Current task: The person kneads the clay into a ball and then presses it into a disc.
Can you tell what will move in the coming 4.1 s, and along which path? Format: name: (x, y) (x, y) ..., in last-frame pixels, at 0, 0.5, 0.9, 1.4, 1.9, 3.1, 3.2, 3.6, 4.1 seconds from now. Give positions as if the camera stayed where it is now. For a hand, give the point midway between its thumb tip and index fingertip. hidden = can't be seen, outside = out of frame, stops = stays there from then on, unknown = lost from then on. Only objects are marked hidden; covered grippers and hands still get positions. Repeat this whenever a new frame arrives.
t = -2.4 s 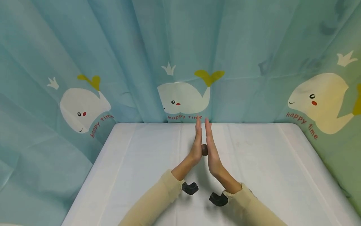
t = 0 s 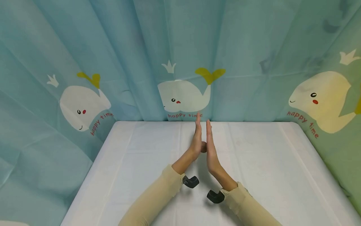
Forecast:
brown clay ball: (204, 147) (210, 149) (207, 149) (210, 150) (208, 149) (220, 148) (223, 149) hidden hidden
left hand: (199, 117) (202, 124) (200, 122) (204, 125) (202, 124) (192, 125) (189, 125) (179, 127) (173, 128)
right hand: (209, 127) (215, 121) (212, 125) (215, 122) (216, 123) (221, 123) (220, 125) (229, 128) (236, 128)

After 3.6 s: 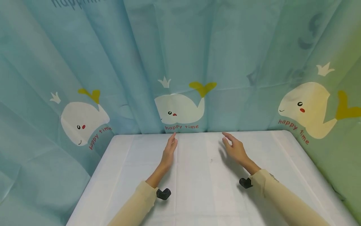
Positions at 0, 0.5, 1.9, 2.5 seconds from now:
left hand: (176, 137) (170, 138) (163, 138) (162, 137)
right hand: (223, 136) (230, 137) (228, 141) (227, 140)

